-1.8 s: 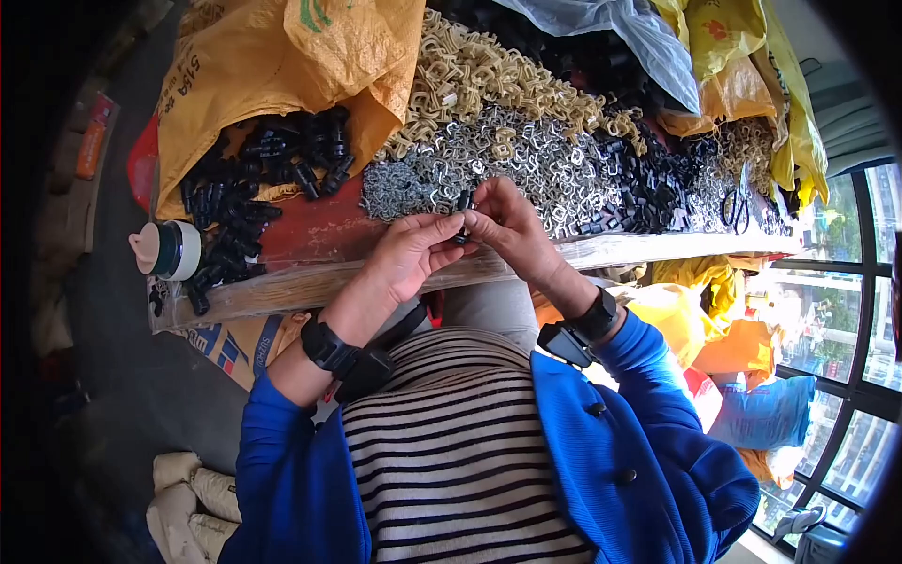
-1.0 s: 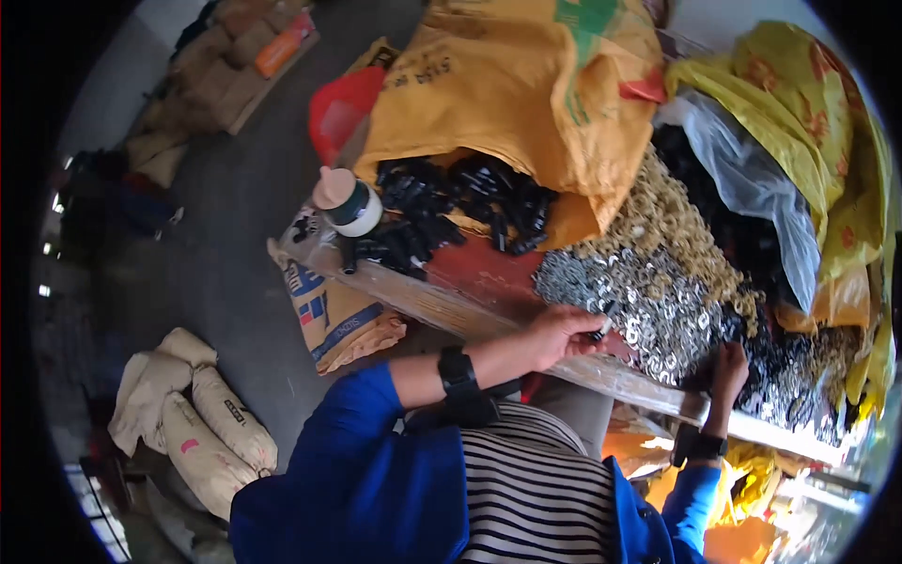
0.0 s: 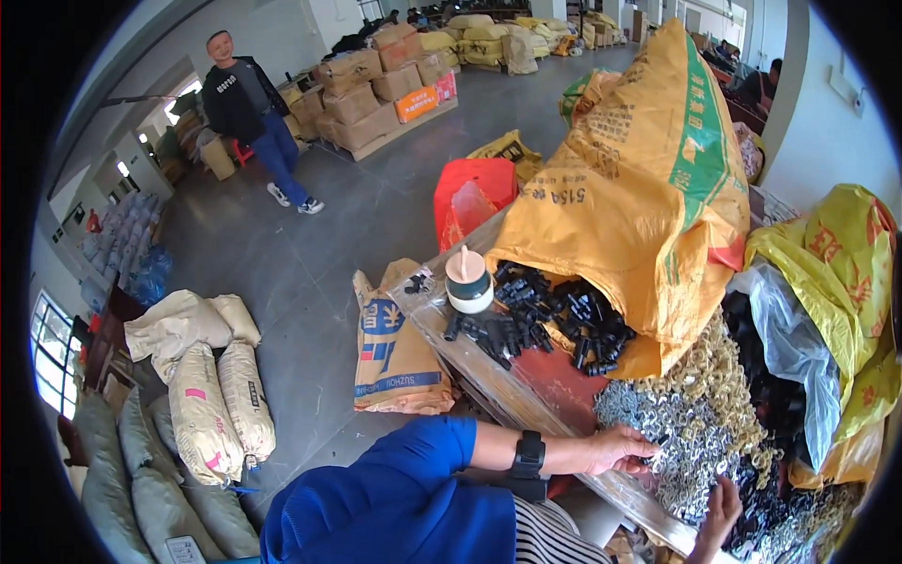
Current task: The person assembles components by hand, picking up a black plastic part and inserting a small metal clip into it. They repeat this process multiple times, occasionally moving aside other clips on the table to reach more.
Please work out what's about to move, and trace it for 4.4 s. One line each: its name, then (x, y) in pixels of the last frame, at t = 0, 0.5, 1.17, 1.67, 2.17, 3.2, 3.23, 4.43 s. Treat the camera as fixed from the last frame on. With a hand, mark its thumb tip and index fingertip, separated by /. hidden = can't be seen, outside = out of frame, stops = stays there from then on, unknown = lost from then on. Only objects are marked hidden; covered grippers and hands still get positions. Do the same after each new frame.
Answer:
black plastic stem insert: (650, 458) (654, 438) (648, 449) (648, 445) (646, 452) (633, 421) (631, 422) (638, 410)
black plastic handle housing: hidden hidden hidden hidden hidden (752, 350) (753, 353) (672, 431)
left hand: (654, 446)/(654, 452) (646, 439)/(649, 441) (641, 444)/(646, 447) (641, 444)/(646, 445) (641, 441)/(644, 451) (627, 418)/(632, 423) (627, 417)/(632, 422) (627, 406)/(636, 404)
right hand: (716, 489)/(720, 479) (659, 451)/(670, 433) (649, 461)/(658, 445) (648, 454)/(655, 445) (636, 456)/(650, 444) (744, 358)/(753, 358) (745, 360)/(754, 360) (662, 434)/(663, 420)

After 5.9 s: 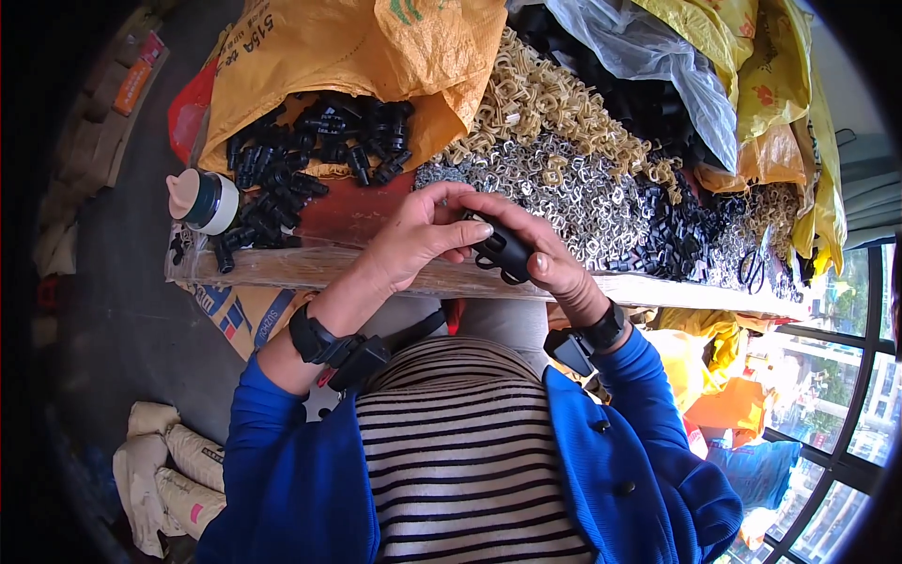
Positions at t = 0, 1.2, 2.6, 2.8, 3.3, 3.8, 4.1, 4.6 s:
black plastic stem insert: hidden hidden (460, 205) (470, 217) (473, 222) (475, 211) stops
left hand: (485, 226)/(482, 195) (503, 240)/(494, 204) (459, 205)/(471, 202) (478, 233)/(476, 211) (480, 237)/(472, 221) (487, 217)/(479, 201) (490, 208)/(485, 194) (494, 217)/(489, 213)
right hand: (553, 262)/(472, 201) (548, 229)/(502, 204) (493, 223)/(500, 215) (496, 221)/(502, 214) (501, 222)/(504, 214) (506, 199)/(508, 198) (507, 198)/(509, 199) (507, 209)/(500, 213)

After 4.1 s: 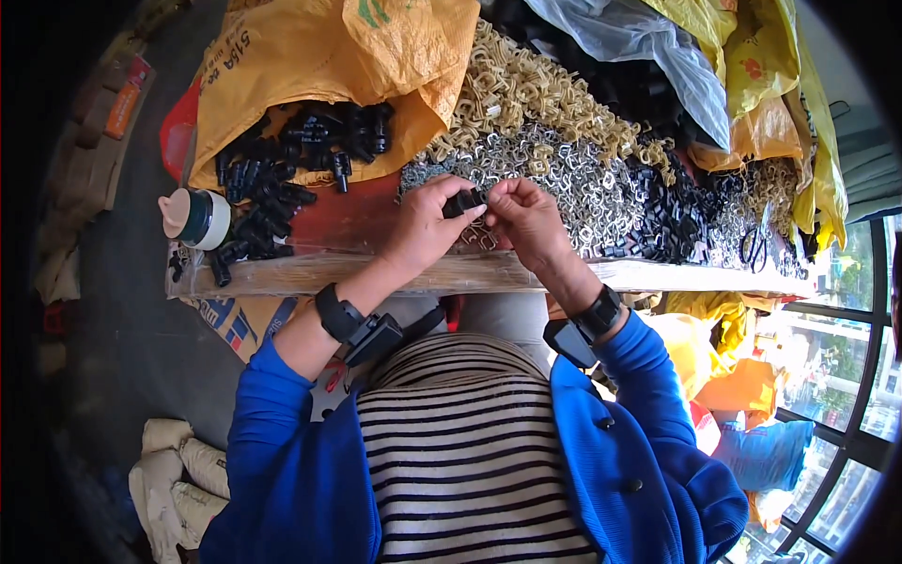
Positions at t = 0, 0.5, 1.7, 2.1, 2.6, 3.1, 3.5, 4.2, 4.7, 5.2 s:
black plastic stem insert: (462, 202) (459, 207) (485, 222) (486, 240) (487, 247) (489, 249) (489, 254) (490, 258) (489, 247) (485, 249)
left hand: (477, 205)/(471, 191) (482, 214)/(477, 210) (473, 220)/(489, 213) (472, 233)/(489, 235) (477, 245)/(494, 251) stops
right hand: (495, 194)/(496, 194) (495, 204)/(488, 210) (499, 225)/(500, 224) (496, 246)/(495, 242) (496, 257)/(495, 250) (505, 280)/(500, 258) (509, 284)/(498, 263) (509, 288)/(495, 267) (500, 291)/(491, 259) (499, 288)/(492, 254)

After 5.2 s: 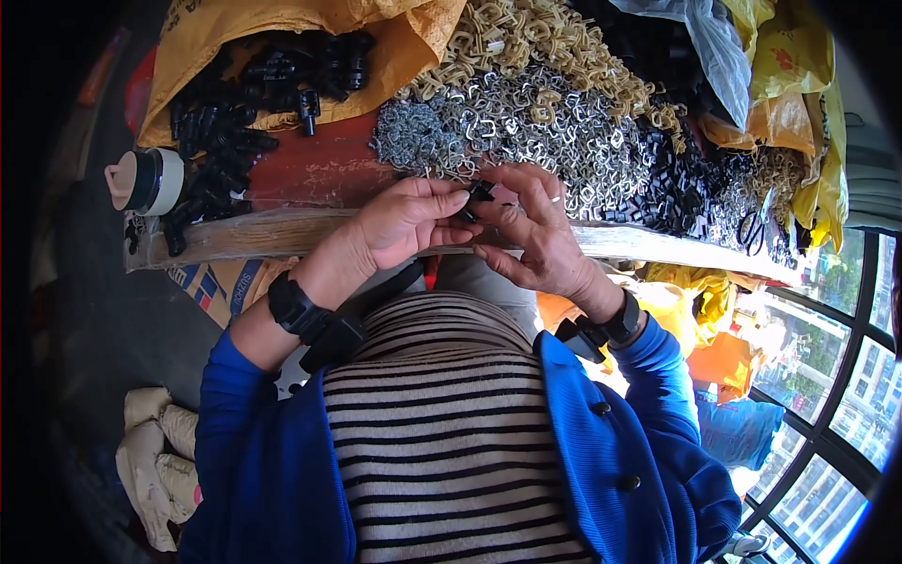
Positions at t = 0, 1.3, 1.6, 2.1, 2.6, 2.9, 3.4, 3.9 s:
black plastic stem insert: (474, 200) (478, 197) (477, 196) (476, 184) (480, 171) (481, 168) (484, 157) (488, 167)
small silver metal clip: hidden hidden hidden hidden hidden (554, 161) (510, 175) (491, 181)
left hand: (459, 193)/(482, 194) (459, 195)/(481, 196) (459, 190)/(480, 190) (454, 181)/(480, 184) (457, 170)/(479, 172) (458, 169)/(478, 170) (458, 164)/(483, 159) (462, 174)/(481, 167)
right hand: (488, 246)/(482, 207) (483, 247)/(485, 202) (489, 247)/(484, 203) (574, 158)/(577, 145) (565, 156)/(557, 159) (563, 160)/(557, 163) (525, 176)/(516, 179) (501, 182)/(504, 178)

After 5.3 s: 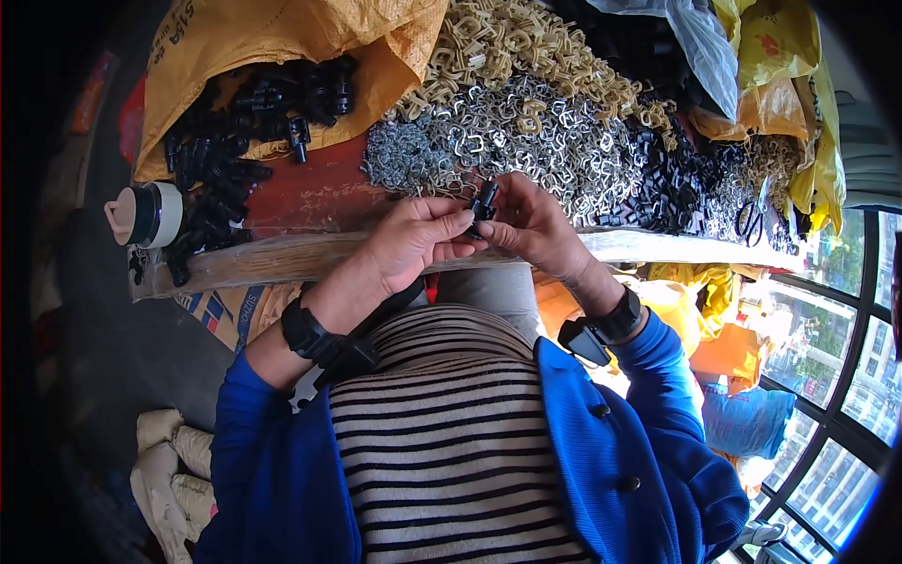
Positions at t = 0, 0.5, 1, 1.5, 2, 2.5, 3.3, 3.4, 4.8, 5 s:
black plastic stem insert: (482, 207) (476, 202) (469, 199) (478, 194) (476, 204) (468, 200) (477, 193) (477, 193) (469, 192) (464, 186)
black plastic handle housing: hidden hidden hidden hidden hidden hidden hidden hidden (610, 47) (676, 74)
beige plastic clip: hidden hidden (554, 144) (497, 195) (478, 207) (470, 207) (480, 203) (479, 203) (464, 202) (459, 194)
left hand: (463, 213)/(481, 212) (454, 201)/(479, 209) (452, 197)/(472, 203) (460, 197)/(479, 197) (458, 199)/(476, 198) (456, 199)/(473, 205) (466, 193)/(479, 194) (465, 193)/(478, 194) (454, 197)/(469, 194) (453, 187)/(468, 182)
right hand: (484, 229)/(485, 203) (523, 144)/(530, 132) (556, 146)/(558, 141) (512, 188)/(499, 178) (486, 202)/(484, 192) (599, 190)/(606, 181) (502, 193)/(493, 171) (499, 191)/(491, 170) (610, 58)/(626, 51) (691, 77)/(681, 68)

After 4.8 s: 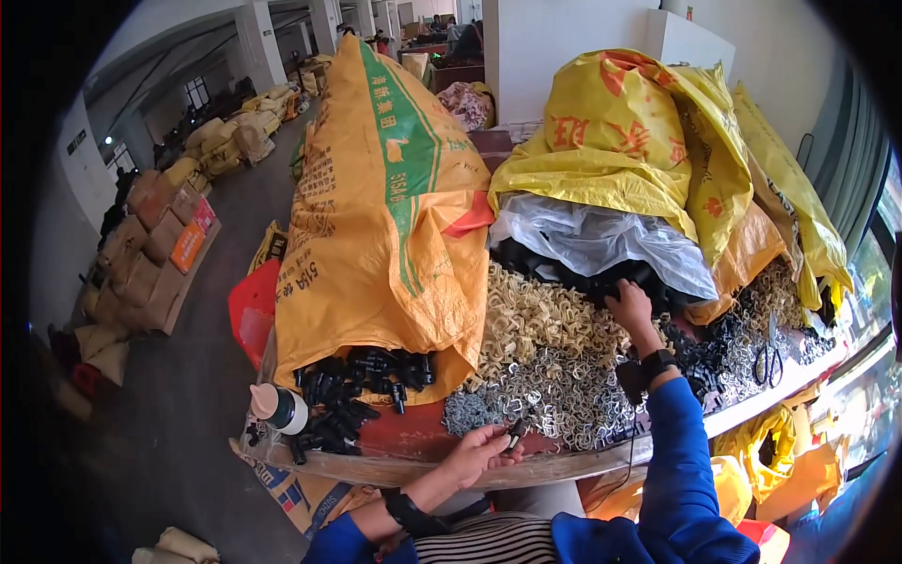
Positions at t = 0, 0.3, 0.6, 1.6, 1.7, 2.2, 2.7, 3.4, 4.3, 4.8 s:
black plastic stem insert: (516, 433) (512, 429) (510, 427) (512, 449) (512, 451) (504, 447) (516, 447) hidden hidden hidden
black plastic handle housing: (609, 289) (649, 297) (572, 405) (532, 452) (532, 453) (528, 453) (534, 455) (629, 472) hidden hidden
black plastic stem insert: (397, 398) (397, 398) (397, 398) (397, 398) (397, 398) (397, 398) (397, 398) hidden (411, 410) (400, 424)
left hand: (505, 437)/(517, 434) (505, 430)/(516, 426) (497, 425)/(508, 417) (513, 446)/(520, 439) (513, 447)/(520, 440) (511, 442)/(515, 430) (526, 462)/(528, 430) (443, 412)/(432, 380) (408, 408)/(402, 396) (401, 432)/(402, 419)
right hand: (610, 299)/(620, 287) (658, 294)/(653, 288) (575, 388)/(564, 388) (537, 432)/(534, 432) (535, 432)/(533, 432) (522, 458)/(513, 431) (534, 485)/(510, 438) (632, 473)/(622, 461) (527, 433)/(523, 422) (483, 437)/(488, 427)

